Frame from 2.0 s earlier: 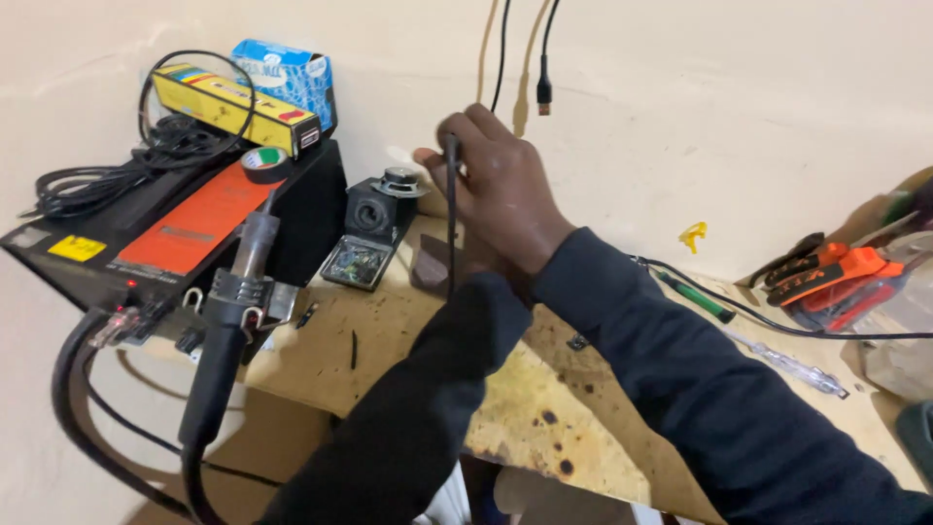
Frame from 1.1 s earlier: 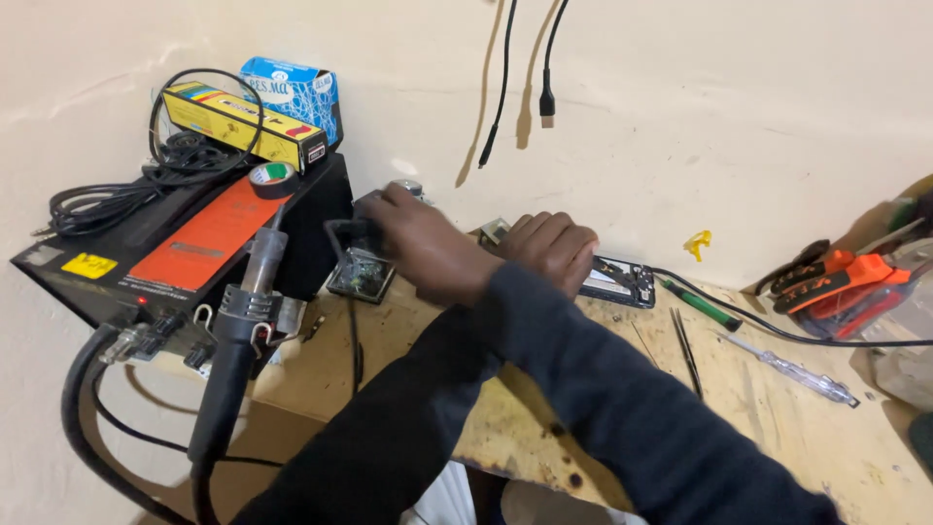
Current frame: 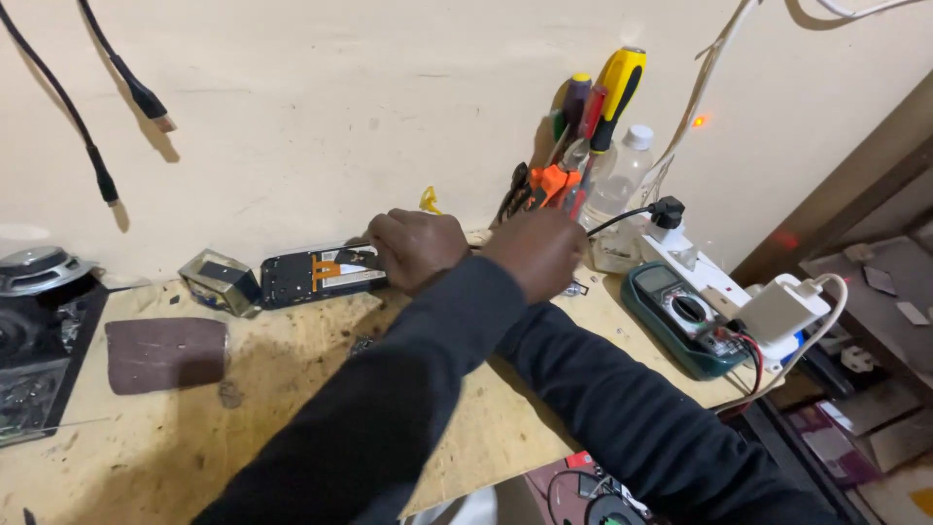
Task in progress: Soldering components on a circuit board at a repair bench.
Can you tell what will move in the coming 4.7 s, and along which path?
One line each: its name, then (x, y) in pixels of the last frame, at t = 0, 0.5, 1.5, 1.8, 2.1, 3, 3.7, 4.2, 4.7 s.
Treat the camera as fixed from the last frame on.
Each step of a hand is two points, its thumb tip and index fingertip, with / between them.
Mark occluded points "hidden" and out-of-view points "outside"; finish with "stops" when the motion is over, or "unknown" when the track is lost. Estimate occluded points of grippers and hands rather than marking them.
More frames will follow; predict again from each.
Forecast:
small blue circuit board: (360, 346) (360, 346) (360, 346) (360, 346) (360, 346) (335, 309) (328, 257) stops
tiny metal charging connector: hidden hidden (366, 274) (356, 272) (361, 254) hidden (342, 255) stops
left hand: (573, 258)/(574, 258) (578, 270)/(573, 268) (354, 268)/(363, 260) (346, 262)/(349, 256) (346, 302)/(339, 319) (333, 295)/(343, 284) (321, 272)/(321, 246) (323, 270)/(323, 244) (327, 274)/(331, 248)
right hand: (374, 241)/(377, 239) (384, 243)/(385, 241) (373, 242)/(364, 250) (369, 264)/(357, 252) (364, 252)/(356, 239) (350, 248)/(342, 236) (347, 253)/(352, 236) stops

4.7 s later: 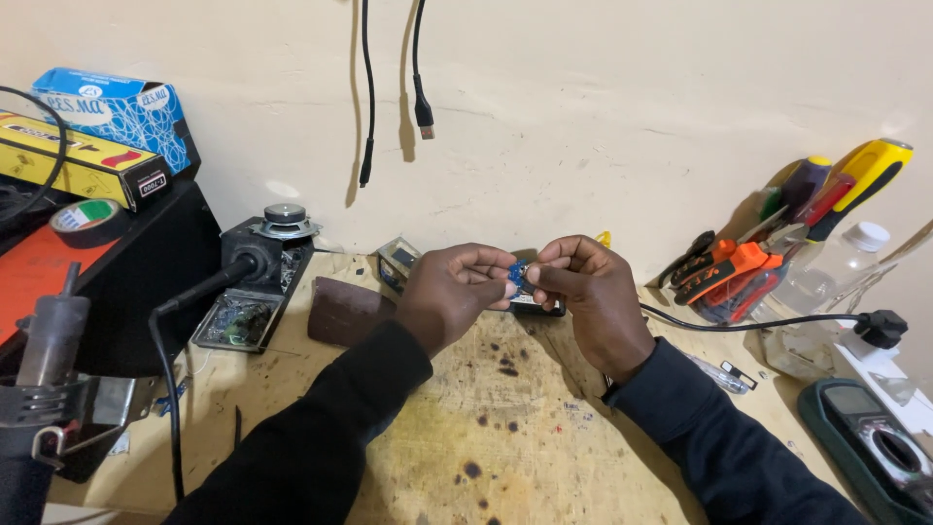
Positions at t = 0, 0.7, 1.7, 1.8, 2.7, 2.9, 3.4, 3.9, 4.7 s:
small blue circuit board: (518, 274) (520, 277) (518, 278) (518, 277) (510, 274) (507, 276) (507, 276) (508, 277) (499, 278)
left hand: (507, 290)/(514, 266) (507, 291)/(516, 268) (513, 285)/(512, 261) (512, 285)/(511, 259) (496, 274)/(509, 251) (496, 269)/(508, 243) (498, 267)/(508, 243) (501, 265)/(510, 240) (495, 269)/(503, 251)
right hand: (529, 271)/(541, 259) (527, 273)/(536, 257) (527, 276)/(523, 260) (531, 273)/(525, 256) (530, 279)/(524, 256) (527, 288)/(522, 266) (523, 288)/(524, 268) (524, 289)/(525, 267) (515, 287)/(513, 273)

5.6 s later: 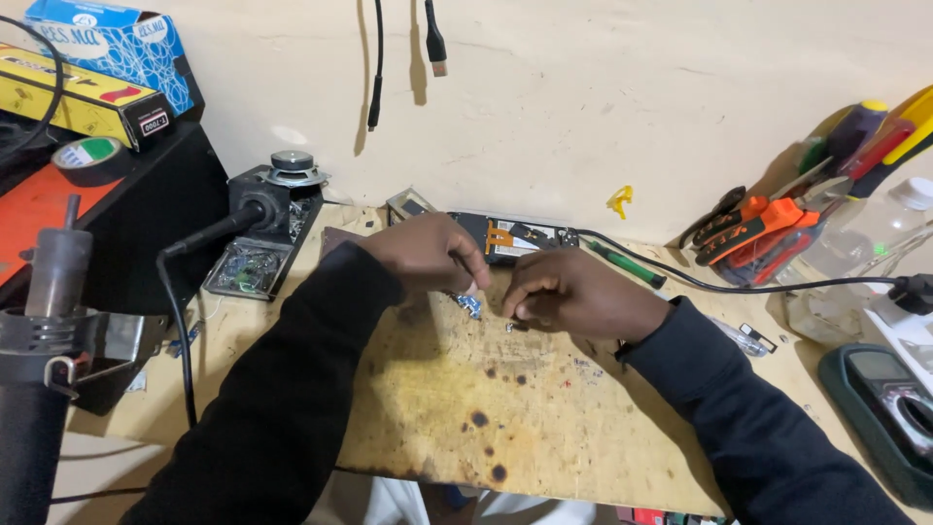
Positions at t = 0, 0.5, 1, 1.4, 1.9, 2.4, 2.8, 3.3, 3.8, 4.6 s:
black corded soldering iron: (227, 226) (227, 226) (227, 226) (204, 238) (390, 92) (441, 217) (432, 215) (416, 218) (421, 222) (616, 225)
left hand: (470, 287)/(487, 288) (499, 288)/(513, 291) (520, 254)/(516, 251) (523, 243)/(522, 243) (455, 206)/(440, 237) (377, 248)/(388, 244) (377, 269)/(386, 262) (370, 271)/(383, 257) (372, 272)/(384, 257) (417, 306)/(421, 294)
right hand: (515, 306)/(500, 309) (543, 281)/(526, 283) (477, 201)/(456, 183) (176, 249)/(150, 228) (389, 44)/(390, 55) (454, 170)/(446, 193) (399, 232)/(408, 225) (398, 217)/(407, 226) (400, 227)/(410, 233) (624, 205)/(631, 211)

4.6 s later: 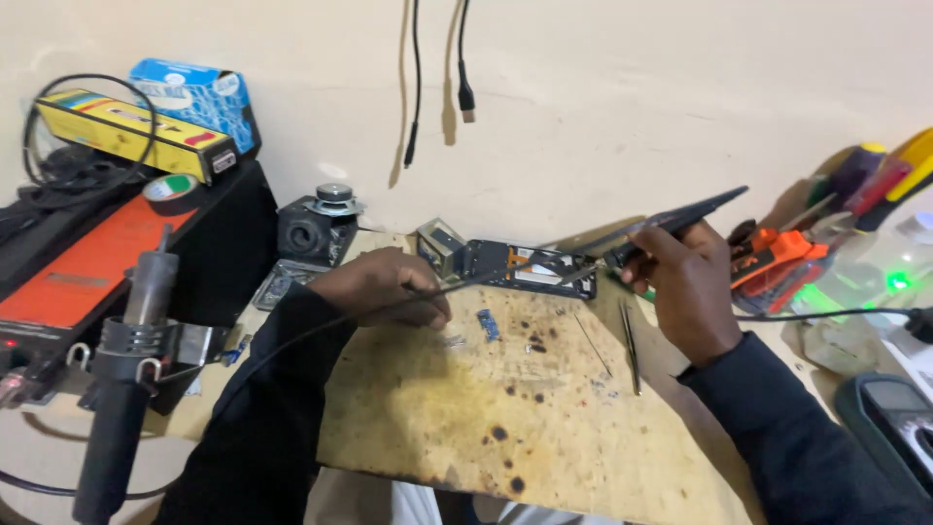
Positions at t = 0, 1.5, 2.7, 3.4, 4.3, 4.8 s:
black corded soldering iron: (630, 251) (651, 261) (764, 215) (766, 212) (866, 201) (833, 217)
small translucent flux tub: (838, 346) (838, 346) (875, 343) hidden (685, 292) (694, 335)
left hand: (443, 322)/(447, 311) (567, 330)/(577, 322) (727, 349)/(725, 357) (612, 340)/(606, 345) (670, 321)/(655, 317) (704, 326)/(670, 342)
right hand: (635, 232)/(642, 238) (624, 242)/(637, 248) (722, 211)/(718, 204) (723, 217)/(718, 208) (819, 180)/(831, 177) (804, 189)/(807, 203)

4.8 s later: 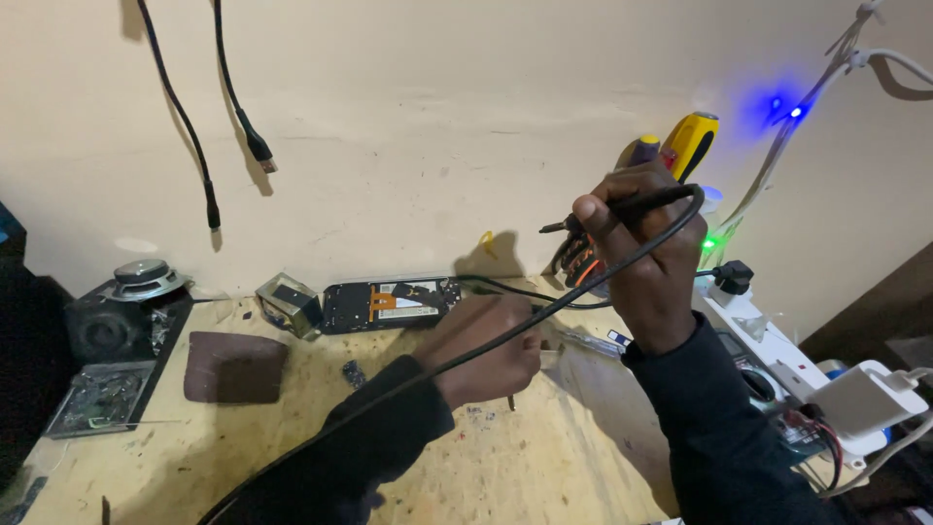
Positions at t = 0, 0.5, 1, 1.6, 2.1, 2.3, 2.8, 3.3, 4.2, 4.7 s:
black corded soldering iron: (605, 214) (588, 243) (562, 267) (563, 272) (472, 295) (472, 296) (468, 301) (456, 288) (455, 299) (461, 302)
left hand: (551, 327)/(527, 349) (488, 315)/(488, 311) (373, 312)/(387, 305) (369, 315)/(376, 304) (381, 350)/(399, 361) (386, 368)/(406, 373) (402, 397)/(405, 386) (403, 403)/(387, 386) (372, 353)/(384, 338) (378, 369)/(377, 368)
right hand: (581, 192)/(590, 203) (562, 231)/(564, 237) (537, 258)/(545, 268) (540, 257)/(544, 263) (457, 266)/(469, 281) (461, 271)/(468, 282) (454, 279)/(458, 281) (448, 262)/(450, 262) (447, 276)/(447, 280) (464, 284)/(462, 281)

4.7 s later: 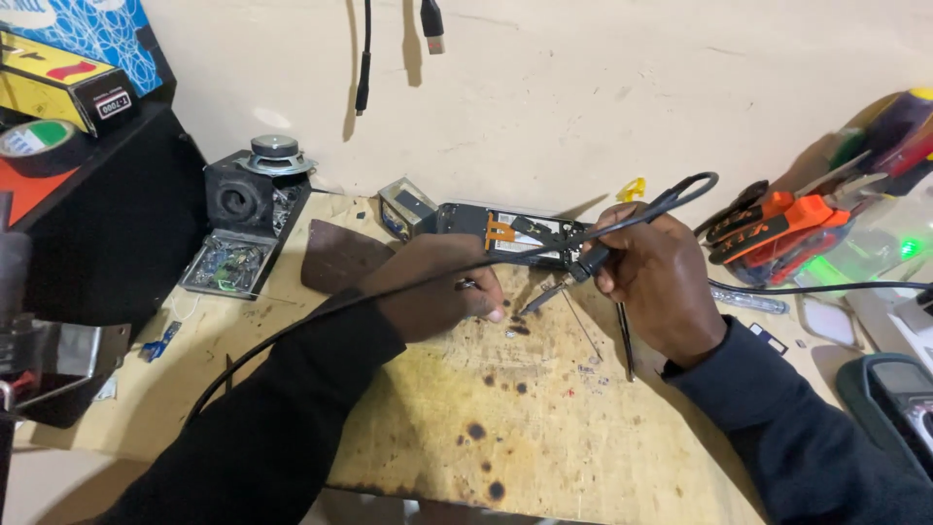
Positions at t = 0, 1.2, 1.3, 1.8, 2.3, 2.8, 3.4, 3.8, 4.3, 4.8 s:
left hand: (497, 305)/(497, 304) (488, 332)/(486, 327) (487, 333)/(485, 328) (487, 332)/(484, 332) (489, 332)/(490, 331) (491, 332)/(491, 332) (487, 331)/(488, 327) (488, 331)/(488, 329) (487, 329)/(489, 327) (488, 340)/(487, 337)
right hand: (608, 234)/(603, 230) (587, 228)/(586, 239) (587, 227)/(588, 241) (585, 227)/(585, 246) stops

